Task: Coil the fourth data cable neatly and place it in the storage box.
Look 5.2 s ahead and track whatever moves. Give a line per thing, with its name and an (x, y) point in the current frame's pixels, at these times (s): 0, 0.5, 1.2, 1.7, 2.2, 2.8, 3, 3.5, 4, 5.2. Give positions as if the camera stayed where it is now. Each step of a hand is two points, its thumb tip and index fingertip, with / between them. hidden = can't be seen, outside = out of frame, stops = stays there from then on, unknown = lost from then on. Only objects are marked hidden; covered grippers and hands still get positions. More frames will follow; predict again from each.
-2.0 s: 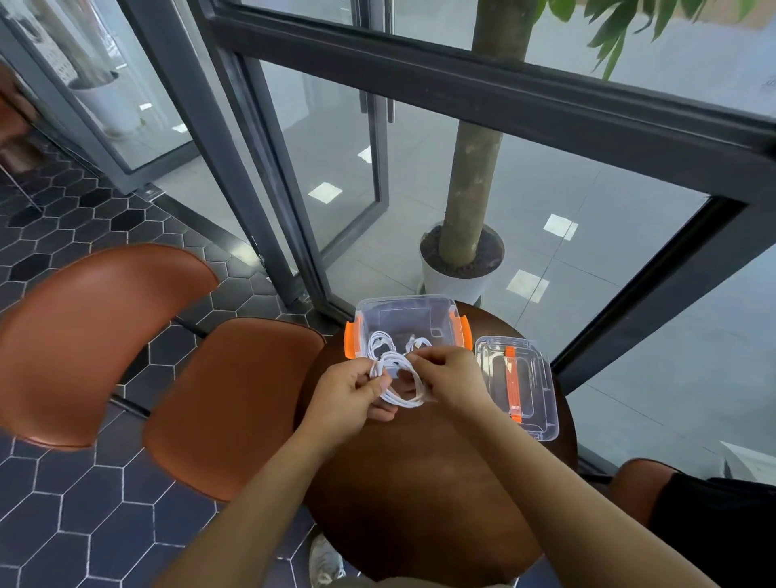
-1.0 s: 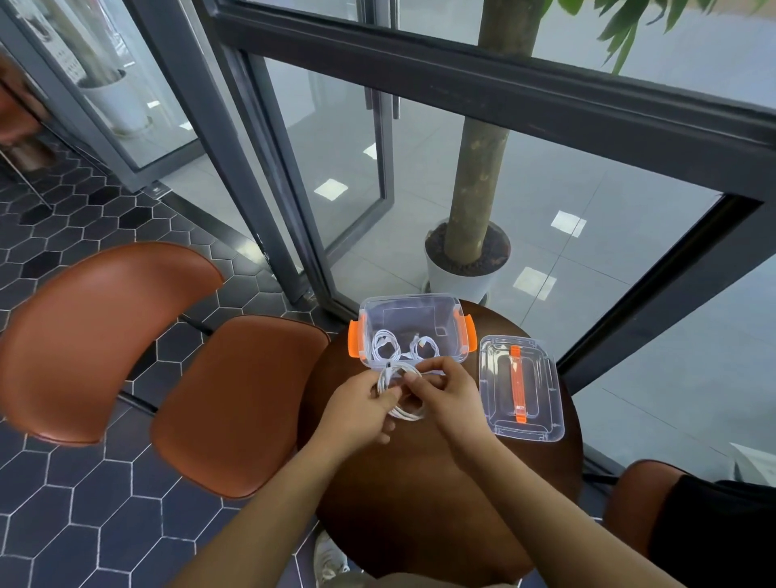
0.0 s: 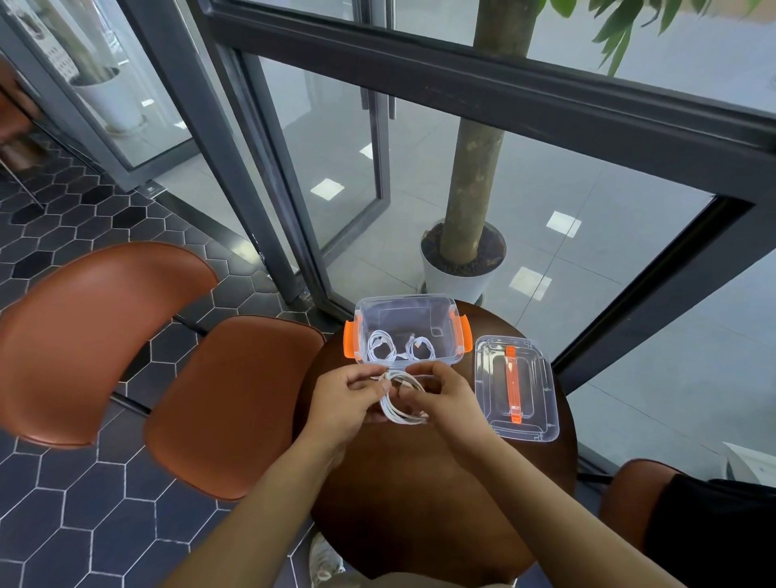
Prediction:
coiled white data cable: (404, 398) (401, 403) (411, 397) (413, 400) (421, 399) (425, 399) (422, 400) (422, 405) (429, 402) (412, 339)
left hand: (387, 384)/(388, 369) (395, 397)/(387, 382) (398, 388)/(396, 376) (399, 391)/(398, 378) (406, 394)/(404, 381) (412, 399)/(412, 380) (410, 395)/(406, 376) (411, 399)/(408, 379) (398, 387)/(402, 374) (392, 346)/(374, 317)
right hand: (398, 389)/(405, 375) (402, 388)/(409, 386) (408, 388)/(411, 380) (419, 396)/(419, 382) (430, 388)/(430, 381) (424, 387)/(428, 370) (423, 396)/(429, 371) (429, 401)/(432, 388) (442, 398)/(443, 391) (425, 325)/(417, 325)

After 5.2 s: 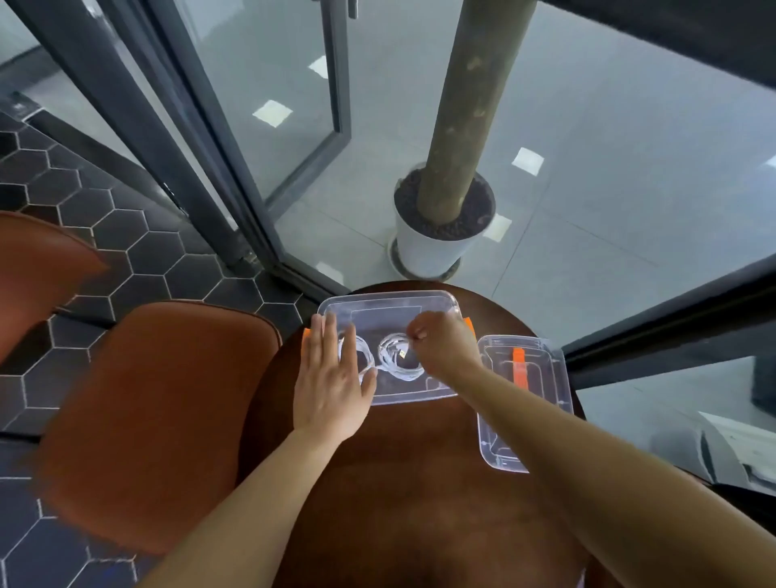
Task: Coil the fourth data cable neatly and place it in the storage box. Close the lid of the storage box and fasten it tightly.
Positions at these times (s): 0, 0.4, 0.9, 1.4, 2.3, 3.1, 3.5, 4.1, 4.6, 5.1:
clear lid with orange handle: (524, 394) (524, 394) (524, 394) (524, 394) (524, 394) (513, 397) (520, 410) (531, 398) (431, 377) (391, 342)
left hand: (374, 369)/(346, 326) (372, 365)/(340, 323) (366, 373)/(339, 326) (368, 372)/(344, 326) (439, 395)/(431, 351) (501, 430)/(491, 415) (512, 431)/(498, 415) (515, 451)/(527, 407) (388, 397)/(391, 392) (313, 337)/(321, 328)
right hand: (420, 337)/(407, 337) (412, 346)/(403, 334) (412, 347)/(406, 337) (415, 345)/(404, 326) (532, 383)/(517, 373) (568, 430)/(567, 428) (575, 426)/(575, 442) (586, 390)/(572, 413) (513, 367)/(525, 347) (463, 351)/(465, 374)

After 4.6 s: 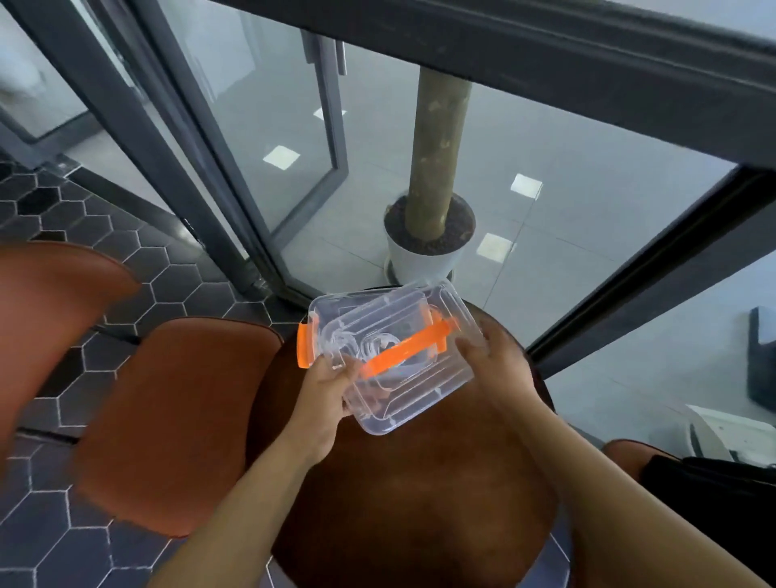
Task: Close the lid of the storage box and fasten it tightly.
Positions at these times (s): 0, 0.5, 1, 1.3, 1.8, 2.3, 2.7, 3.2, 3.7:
clear lid with orange handle: (403, 355) (369, 331) (377, 328) (373, 330) (374, 336) stops
left hand: (358, 359)/(363, 359) (303, 323)/(310, 317) (313, 322)/(317, 327) (315, 326)/(316, 330) (321, 345)/(315, 320) (403, 334)/(385, 298) (402, 338)/(385, 300) (375, 321)/(356, 295) (317, 330)/(318, 351)
right hand: (460, 336)/(473, 323) (425, 330)/(428, 349) (429, 330)/(436, 325) (424, 326)/(434, 323) (423, 336)/(436, 327) (418, 330)/(436, 339) (420, 335)/(435, 330) (424, 333)/(428, 327) (424, 332)/(430, 322)

